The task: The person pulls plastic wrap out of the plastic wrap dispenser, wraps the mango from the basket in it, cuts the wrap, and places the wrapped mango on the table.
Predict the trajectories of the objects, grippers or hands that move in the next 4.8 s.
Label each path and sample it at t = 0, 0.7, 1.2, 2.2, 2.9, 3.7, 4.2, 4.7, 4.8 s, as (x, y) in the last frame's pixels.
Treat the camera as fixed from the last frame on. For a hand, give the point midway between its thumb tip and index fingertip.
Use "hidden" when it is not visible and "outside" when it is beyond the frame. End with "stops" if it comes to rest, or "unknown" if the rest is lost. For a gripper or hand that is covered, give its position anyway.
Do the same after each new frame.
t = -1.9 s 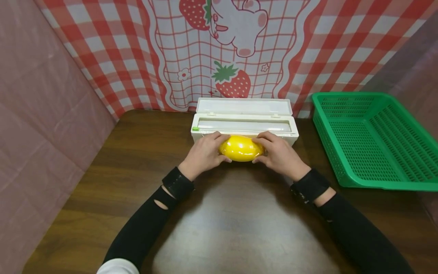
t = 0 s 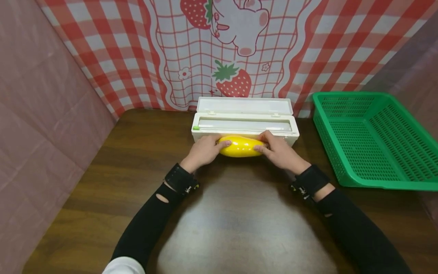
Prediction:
left hand: (233, 142) (231, 139) (226, 140) (239, 146) (236, 149) (235, 146) (237, 151) stops

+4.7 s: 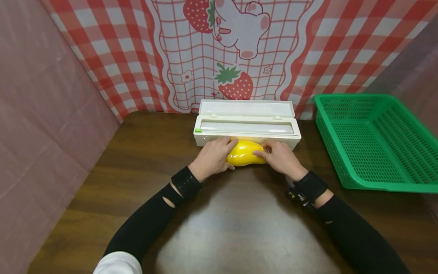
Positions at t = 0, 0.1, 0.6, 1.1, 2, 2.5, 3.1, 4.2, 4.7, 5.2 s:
left hand: (241, 154) (240, 154) (238, 155) (239, 155) (218, 131) (212, 131) (208, 131) (212, 131) stops
right hand: (261, 151) (260, 151) (262, 152) (263, 152) (253, 140) (216, 134) (200, 139) (221, 139) (264, 137) (295, 137)

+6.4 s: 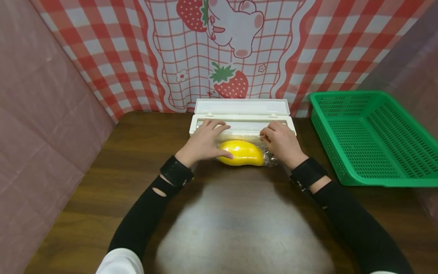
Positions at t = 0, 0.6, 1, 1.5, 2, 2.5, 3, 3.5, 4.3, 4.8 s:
yellow mango in plastic wrap: (242, 153) (243, 154) (242, 154) (243, 154) (239, 157) (238, 153) (238, 147) (238, 144) (235, 142) (240, 147)
left hand: (235, 141) (236, 152) (239, 150) (241, 153) (241, 158) (246, 153) (244, 141) (232, 127) (228, 125) (228, 131)
right hand: (264, 137) (260, 148) (261, 154) (268, 158) (242, 155) (240, 153) (240, 150) (241, 144) (243, 139) (262, 130)

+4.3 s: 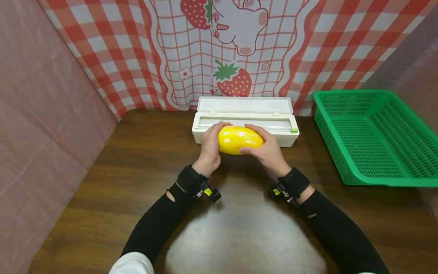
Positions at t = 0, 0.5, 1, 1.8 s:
yellow mango in plastic wrap: (240, 140) (244, 145) (245, 147) (243, 163)
left hand: (231, 124) (231, 129) (231, 131) (237, 164)
right hand: (246, 137) (265, 128) (264, 134) (260, 151)

